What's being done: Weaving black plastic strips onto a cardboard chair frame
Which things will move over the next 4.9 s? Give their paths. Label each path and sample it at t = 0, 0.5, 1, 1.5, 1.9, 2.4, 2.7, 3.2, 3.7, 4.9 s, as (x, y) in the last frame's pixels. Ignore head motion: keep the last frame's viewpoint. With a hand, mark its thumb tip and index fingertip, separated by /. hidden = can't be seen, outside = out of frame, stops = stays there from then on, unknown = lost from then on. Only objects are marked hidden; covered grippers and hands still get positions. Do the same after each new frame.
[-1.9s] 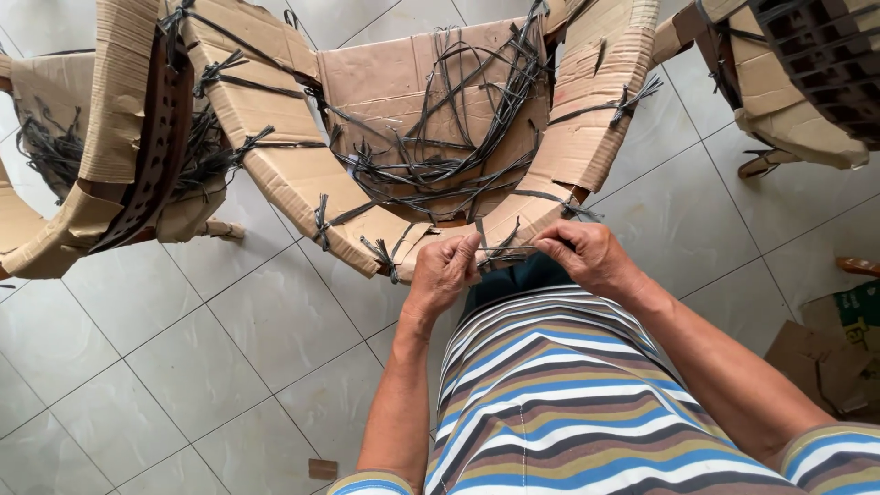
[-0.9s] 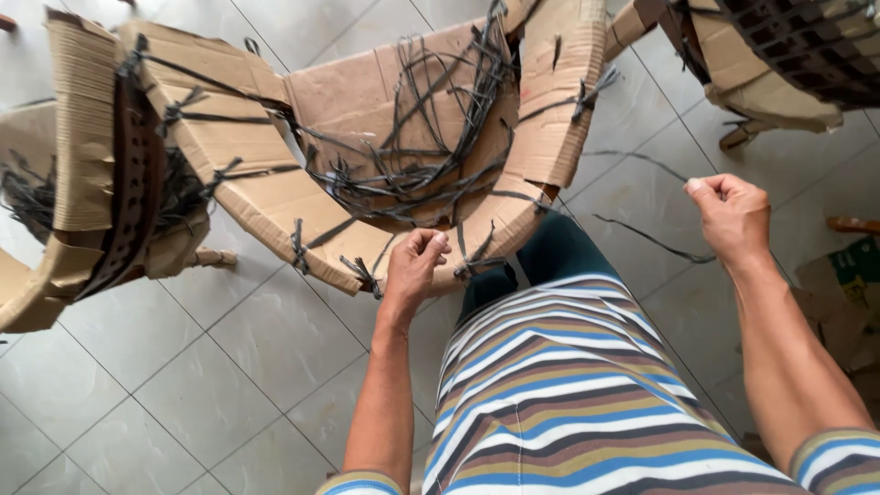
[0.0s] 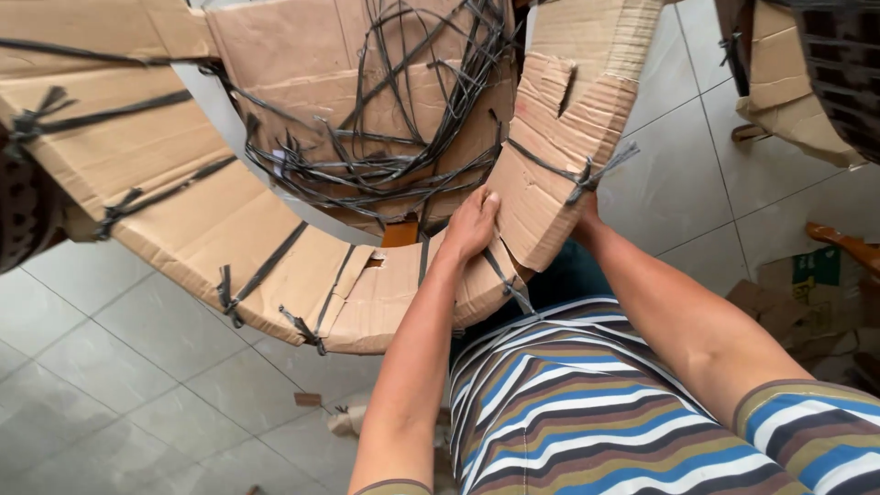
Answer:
black plastic strip: hidden hidden (478, 155) (575, 214) (513, 213) (553, 227) (556, 227) (557, 218) (552, 224) (547, 236)
left hand: (498, 194)/(489, 187) (496, 159)/(501, 169) (449, 161)/(460, 162) (504, 194)/(510, 200) (522, 236)/(533, 241) (546, 219)/(552, 221) (559, 226)/(567, 230) (561, 221)/(559, 232) (552, 214)/(545, 227) (565, 254)/(555, 247)
right hand: (564, 199)/(565, 207) (549, 215)/(556, 223) (551, 218)/(563, 225) (573, 218)/(571, 224) (572, 244)/(568, 249) (567, 254)/(575, 255) (564, 236)/(573, 236) (577, 217)/(575, 228) (564, 245)/(564, 222) (557, 232)/(558, 239)

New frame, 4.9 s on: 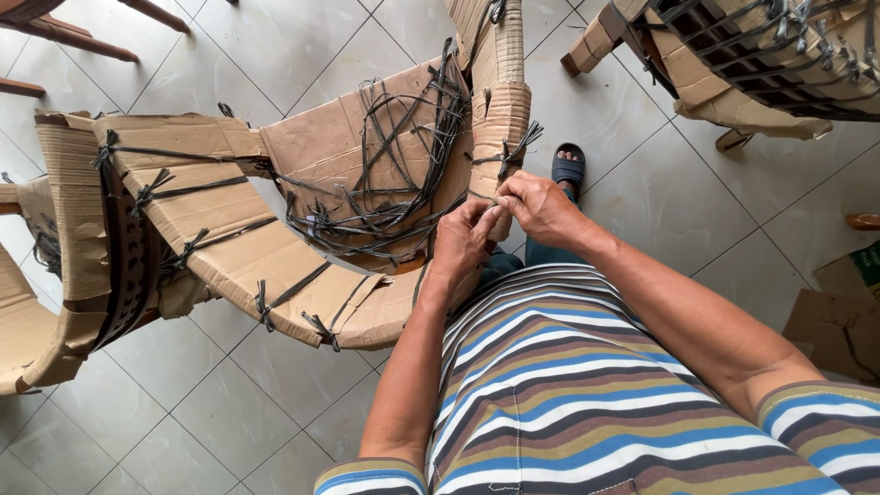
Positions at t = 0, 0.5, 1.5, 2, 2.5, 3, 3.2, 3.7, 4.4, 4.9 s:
black plastic strip: (490, 201) (494, 201) (496, 186) (497, 191) (499, 187) (492, 185) (490, 183) (493, 190) stops
left hand: (503, 209)/(499, 211) (467, 205)/(470, 216) (509, 195)/(507, 192) (508, 196)/(506, 194) (498, 183)/(496, 185) (489, 179)/(492, 180) (488, 187)/(480, 172) (492, 201)/(478, 176) (490, 200)/(491, 198) (496, 199)/(490, 198)
right hand: (497, 197)/(501, 204) (528, 195)/(537, 199) (507, 171)/(495, 173) (512, 191)/(499, 191) (513, 190)/(498, 190) (498, 188)/(498, 188) (497, 187)/(499, 188) (495, 192)/(487, 186) (502, 191)/(498, 195) (502, 191)/(498, 195)

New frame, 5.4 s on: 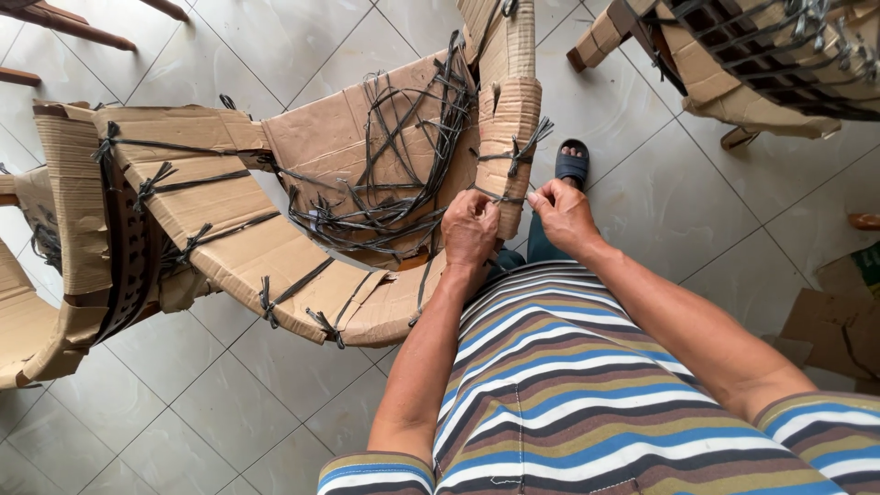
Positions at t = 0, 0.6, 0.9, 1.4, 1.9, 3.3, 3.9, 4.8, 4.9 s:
black plastic strip: hidden hidden hidden hidden (457, 106) (401, 175) (458, 146) (472, 139) (473, 139)
left hand: (489, 205)/(489, 206) (453, 259)/(454, 264) (454, 256)/(453, 264) (447, 254)/(440, 258) (436, 260)/(428, 259) (389, 221)/(428, 209) (460, 157)/(480, 167) (423, 169)/(433, 188) (406, 164)/(421, 185)
right hand: (531, 193)/(534, 201) (634, 259)/(634, 266) (618, 204)/(616, 207) (469, 66)/(462, 62) (462, 113)/(462, 106) (472, 205)/(448, 205) (495, 172)/(468, 129) (516, 108)/(515, 111) (521, 99)/(512, 106)

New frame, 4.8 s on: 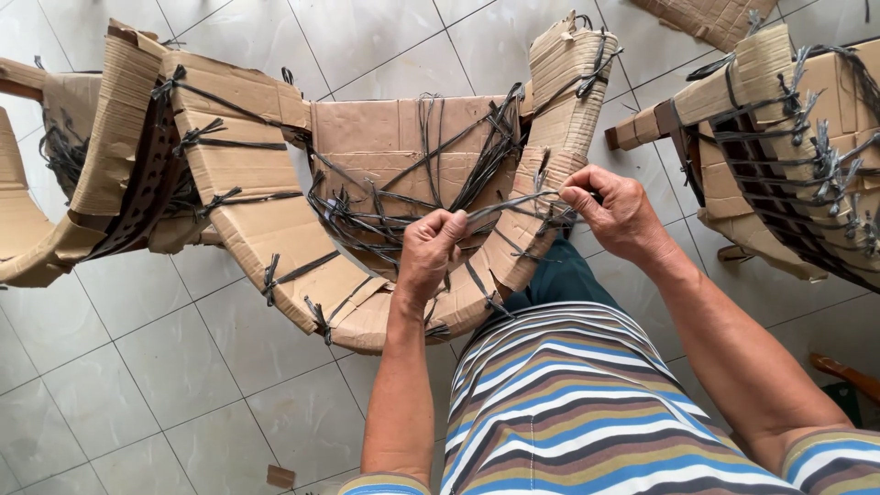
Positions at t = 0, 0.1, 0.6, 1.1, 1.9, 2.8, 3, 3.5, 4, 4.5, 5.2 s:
black plastic strip: (516, 201) (517, 202) (537, 185) (527, 189) (534, 226) (603, 193) (631, 177) (575, 175) (562, 165) (558, 163) (581, 176)
left hand: (464, 213)/(467, 232) (450, 203)/(456, 226) (388, 193)/(388, 226) (357, 184)/(369, 204) (539, 240)/(531, 255) (497, 194)/(498, 207) (509, 187)/(505, 194) (526, 167)/(517, 176) (517, 160)/(519, 176) (512, 165)/(516, 177) (499, 155)/(505, 159)
right hand: (563, 188)/(560, 190) (571, 182)/(560, 185) (681, 126)/(661, 151) (686, 152)/(669, 172) (528, 233)/(517, 197) (644, 208)/(632, 206) (672, 195)/(659, 193) (590, 191)/(586, 189) (530, 187)/(523, 186) (529, 180)/(519, 179) (615, 184)/(609, 196)

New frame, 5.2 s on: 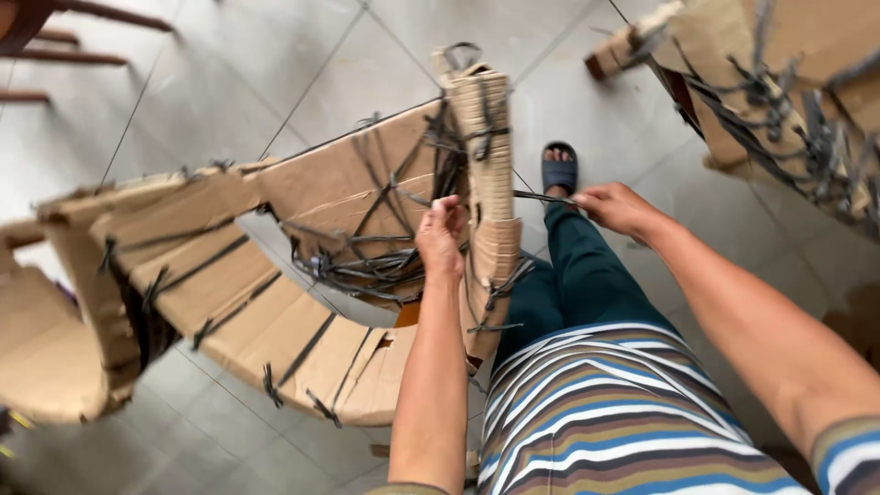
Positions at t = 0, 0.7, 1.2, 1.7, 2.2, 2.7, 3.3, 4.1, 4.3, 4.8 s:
black plastic strip: (536, 197) (546, 249) (532, 275) (512, 253) (503, 243) (499, 228) (493, 219) (489, 204) (476, 201) (480, 207)
left hand: (439, 199)/(449, 200) (438, 238)/(451, 236) (462, 265)/(474, 263) (484, 229)/(498, 228) (515, 236)/(522, 235) (491, 224)/(515, 262) (479, 218)/(498, 221) (493, 199)/(500, 212) (480, 200)/(490, 214) (465, 192)/(478, 201)
right hand: (577, 195)/(574, 209) (599, 246)/(591, 255) (579, 282)/(574, 295) (526, 258)/(527, 263) (498, 240)/(500, 247) (504, 240)/(484, 223) (499, 207)/(505, 205) (504, 219)/(481, 181) (497, 215)/(484, 194) (490, 217)/(488, 199)

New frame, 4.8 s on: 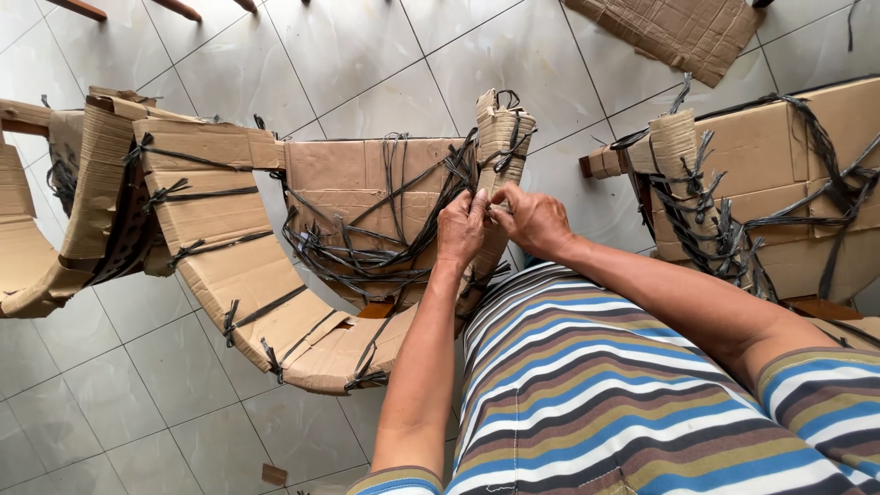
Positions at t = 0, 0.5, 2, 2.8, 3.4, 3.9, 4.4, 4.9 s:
black plastic strip: (488, 206) (481, 221) (489, 211) (495, 218) (508, 221) (505, 225) (475, 205) (476, 204)
left hand: (482, 190)/(487, 204) (475, 195)/(476, 193) (491, 216)/(491, 212) (472, 225)/(472, 229) (481, 206)/(495, 214) (502, 224)/(501, 210) (499, 217)/(498, 216) (499, 214)/(499, 211)
right hand: (494, 215)/(496, 203) (497, 227)/(494, 226) (497, 215)/(492, 215) (536, 212)/(534, 217) (550, 219)/(547, 225) (519, 227)/(519, 234) (483, 173)/(469, 179) (490, 206)/(486, 207)

